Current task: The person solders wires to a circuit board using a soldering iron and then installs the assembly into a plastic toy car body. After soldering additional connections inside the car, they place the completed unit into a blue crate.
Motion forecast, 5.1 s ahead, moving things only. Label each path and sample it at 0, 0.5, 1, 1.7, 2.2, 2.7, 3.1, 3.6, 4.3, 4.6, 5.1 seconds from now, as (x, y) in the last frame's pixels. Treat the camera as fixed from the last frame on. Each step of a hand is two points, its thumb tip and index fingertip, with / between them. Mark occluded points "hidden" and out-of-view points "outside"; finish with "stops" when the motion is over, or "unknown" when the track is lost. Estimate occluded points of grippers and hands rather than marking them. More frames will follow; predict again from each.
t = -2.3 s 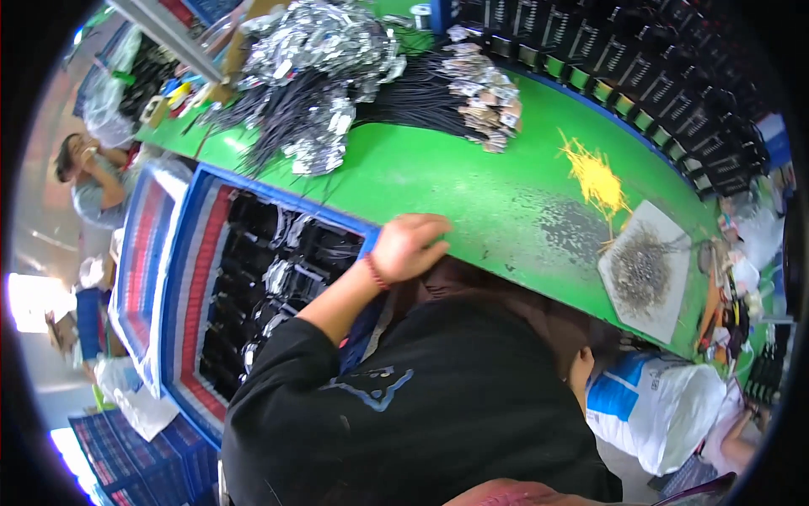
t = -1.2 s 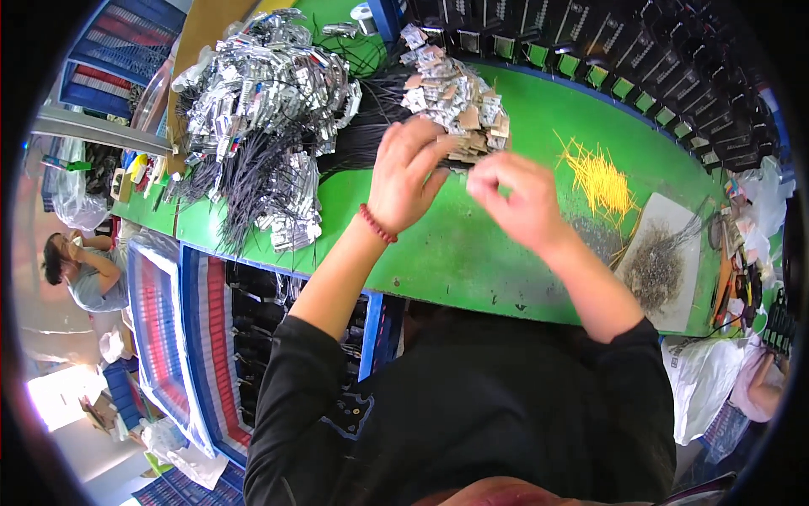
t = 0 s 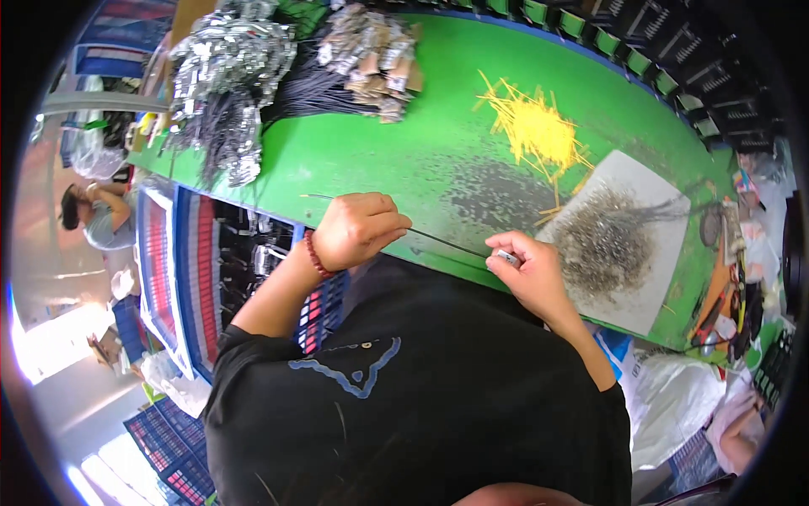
small circuit board with black cable: (507, 258) (437, 196) (430, 190) (435, 189) (435, 189) (435, 189) (435, 189) (435, 189) (435, 189) (442, 197) (473, 225)
yellow and black soldering iron: hidden hidden hidden hidden (740, 294) (686, 362) (646, 332) (645, 334) (643, 344) (603, 297) (576, 298)
bundle of silver solder wire: (642, 215) (642, 215) (642, 215) (642, 215) (642, 215) (642, 215) (666, 209) (657, 218) (624, 222) stops
left hand: (400, 232)/(402, 225) (329, 232)/(325, 225) (387, 202)/(391, 182) (526, 136)/(547, 129) (528, 119)/(529, 114) (557, 149)/(565, 140) (628, 219)/(623, 205) (613, 222)/(604, 214) (415, 168)/(417, 159) (432, 200)/(433, 193) (461, 226)/(460, 224)
right hand: (489, 260)/(487, 249) (435, 205)/(433, 190) (437, 203)/(439, 188) (611, 283)/(616, 275) (741, 254)/(741, 257) (698, 346)/(705, 326) (659, 314)/(675, 309) (658, 314)/(673, 307) (642, 323)/(653, 310) (594, 283)/(609, 266) (560, 276)/(578, 265)

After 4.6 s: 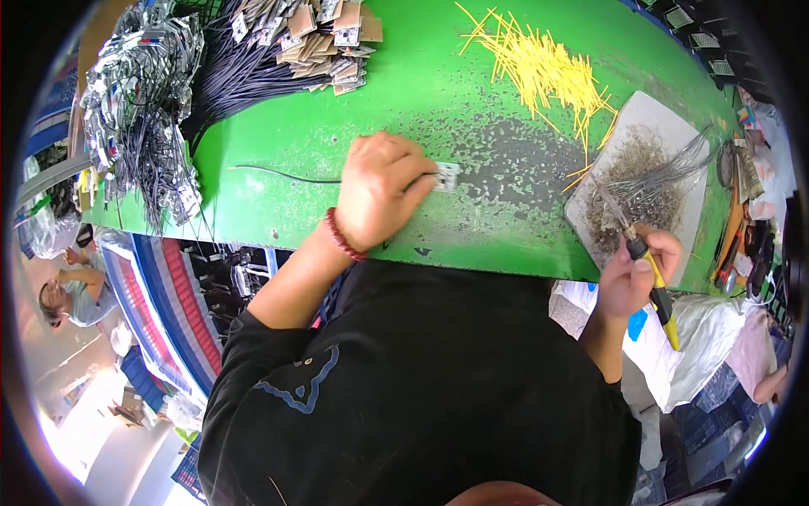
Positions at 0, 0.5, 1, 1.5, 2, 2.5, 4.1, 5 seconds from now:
small circuit board with black cable: (445, 176) (489, 204) stops
yellow and black soldering iron: (647, 272) (619, 276) (654, 293) (668, 293) (663, 286) (662, 288) (578, 285) (645, 280)
short yellow wire: hidden hidden hidden hidden hidden hidden (476, 214) (457, 222)
left hand: (428, 179)/(429, 170) (472, 206)/(471, 204) (547, 119)/(546, 110) (546, 114)/(543, 107) (541, 114)/(538, 108) (552, 113)/(553, 107) (462, 211)/(461, 214) (538, 95)/(538, 87)
right hand: (644, 264)/(653, 237) (606, 259)/(620, 240) (651, 279)/(658, 260) (668, 271)/(666, 264) (657, 259)/(661, 253) (657, 261)/(660, 254) (552, 267)/(564, 252) (640, 264)/(644, 254)

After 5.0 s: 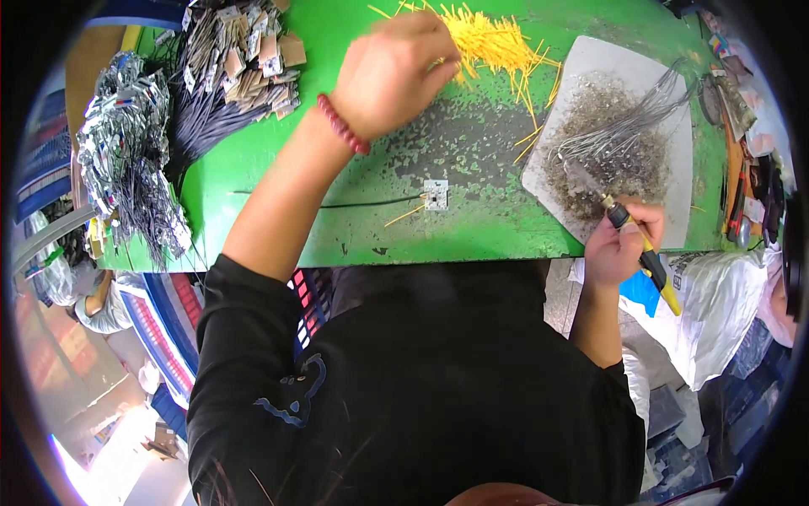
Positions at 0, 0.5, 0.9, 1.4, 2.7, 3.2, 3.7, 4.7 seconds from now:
yellow and black soldering iron: (638, 244) (635, 248) (634, 242) (632, 262) (544, 259) (554, 247) (495, 233) (531, 212)
short yellow wire: hidden hidden hidden (421, 135) hidden (418, 210) hidden (402, 217)
left hand: (455, 69)/(452, 61) (456, 41)/(455, 36) (438, 36)/(436, 31) (401, 139)/(399, 133) unknown
right hand: (626, 225)/(629, 213) (622, 223)/(626, 210) (624, 220)/(627, 208) (614, 242)/(621, 229) (513, 252)/(526, 230) (528, 239)/(539, 216) (460, 203)/(449, 179) (494, 187)/(496, 153)

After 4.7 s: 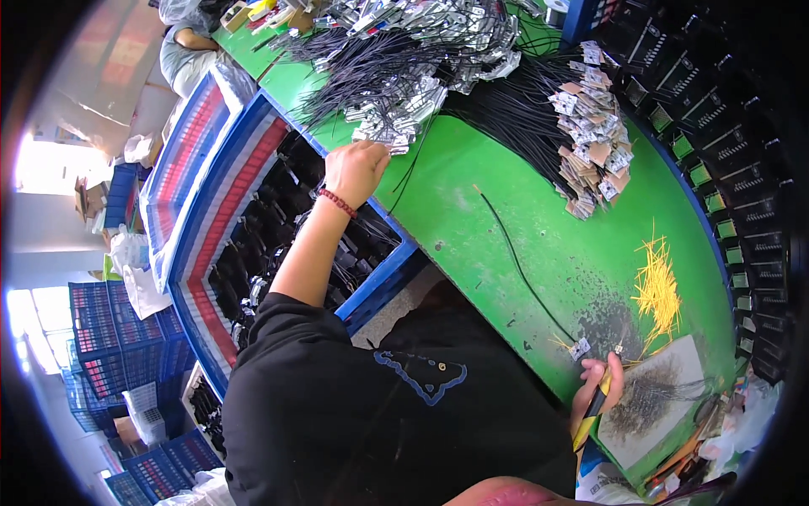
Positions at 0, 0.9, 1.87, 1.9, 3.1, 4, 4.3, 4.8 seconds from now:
yellow and black soldering iron: (599, 395) (684, 444) (678, 394) (680, 396) (611, 384) (596, 376) (590, 375) (602, 384)
chrome toy car part with black wires: (379, 139) (700, 254) (706, 270) (706, 252) (545, 219) (541, 208) stops
left hand: (388, 157)/(384, 154) (674, 242)/(720, 231) (708, 266)/(706, 249) (709, 247)/(707, 231) (589, 339)/(593, 334) (575, 330)/(577, 328) (577, 335)/(580, 332) (580, 345)/(584, 341)
right hand: (597, 367)/(613, 352) (684, 405)/(702, 408) (670, 355)/(692, 361) (673, 358)/(693, 362) (604, 354)/(615, 348) (584, 352)/(604, 341) (574, 358)/(598, 343) (587, 355)/(611, 349)

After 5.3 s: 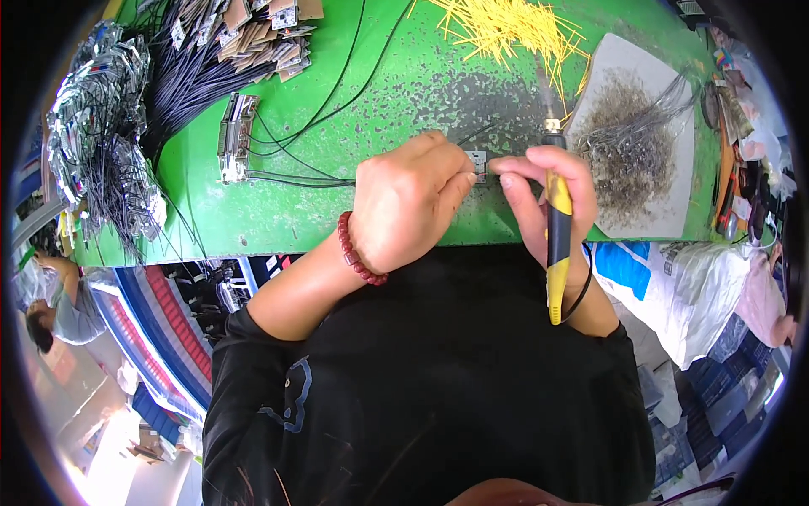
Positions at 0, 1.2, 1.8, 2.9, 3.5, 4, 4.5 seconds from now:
small circuit board with black cable: (475, 164) (475, 164) (475, 164) (475, 164) (475, 164) (437, 160) (436, 175)
yellow and black soldering iron: (557, 209) (565, 208) (628, 230) (672, 244) (613, 222) (590, 234) (584, 235)
left hand: (463, 174)/(459, 172) (469, 181)/(466, 177) (457, 177)/(462, 171) (463, 170)/(463, 167) (466, 168)/(463, 169) (423, 170)/(426, 162) (418, 185)/(422, 175)
right hand: (502, 176)/(525, 149) (512, 173)/(532, 144) (637, 241)/(604, 166) (667, 220)/(669, 208) (592, 209)/(591, 191) (576, 224)/(579, 200) (559, 230)/(570, 212)

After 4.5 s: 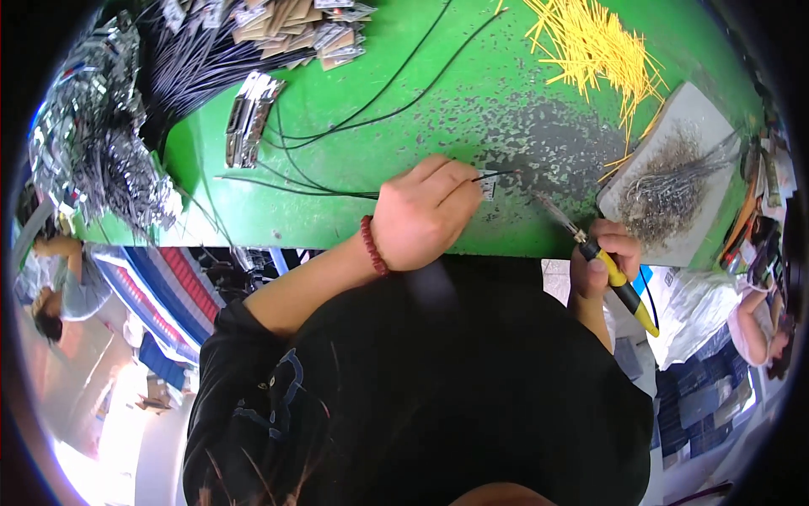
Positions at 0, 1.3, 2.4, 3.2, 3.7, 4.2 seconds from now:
small circuit board with black cable: (485, 185) (470, 165) stops
yellow and black soldering iron: (611, 271) (571, 264) (565, 264) (569, 269) (566, 215) (565, 221)
chrome toy car part with black wires: (252, 119) (235, 115) (237, 117) (236, 119) (234, 124) (237, 141)
left hand: (468, 196)/(476, 192) (443, 183)/(437, 183) (442, 181)/(435, 181) (442, 176)/(432, 178) (461, 182)/(455, 183) (476, 194)/(478, 186)
right hand: (591, 263)/(602, 242) (547, 243)/(558, 229) (543, 242)/(554, 228) (555, 261)/(568, 229) (526, 168)/(551, 141) (515, 174)/(542, 148)

